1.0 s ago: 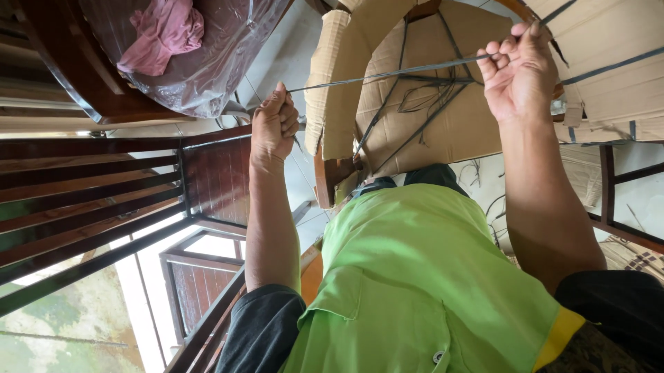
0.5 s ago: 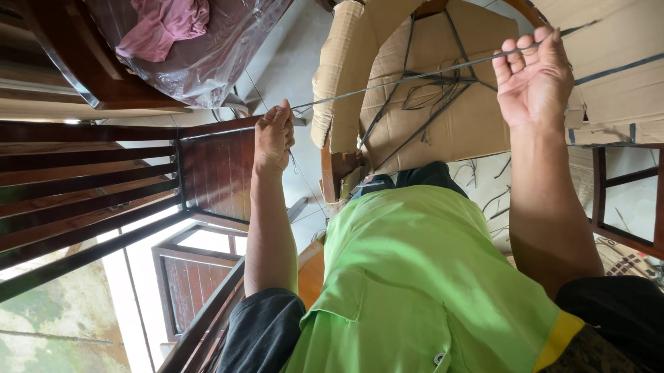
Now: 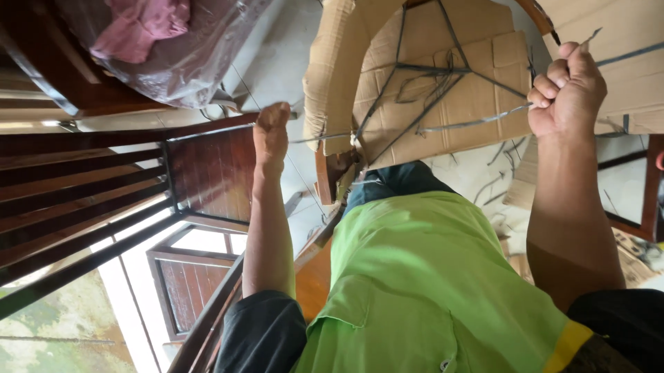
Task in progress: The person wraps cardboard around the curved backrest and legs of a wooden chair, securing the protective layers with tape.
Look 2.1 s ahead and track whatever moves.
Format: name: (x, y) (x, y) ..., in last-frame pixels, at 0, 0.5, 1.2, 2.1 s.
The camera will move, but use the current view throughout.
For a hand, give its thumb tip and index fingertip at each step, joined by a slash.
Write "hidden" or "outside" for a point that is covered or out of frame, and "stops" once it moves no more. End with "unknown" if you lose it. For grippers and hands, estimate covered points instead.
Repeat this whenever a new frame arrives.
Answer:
thin black plastic string: (456, 125) (450, 113) (373, 126) (312, 92)
left hand: (288, 106)/(284, 117) (279, 92)/(284, 95) (318, 113)/(321, 112) (283, 83)/(287, 87)
right hand: (582, 43)/(564, 53) (458, 47)/(461, 51) (375, 125)/(375, 126) (378, 102)/(374, 108)

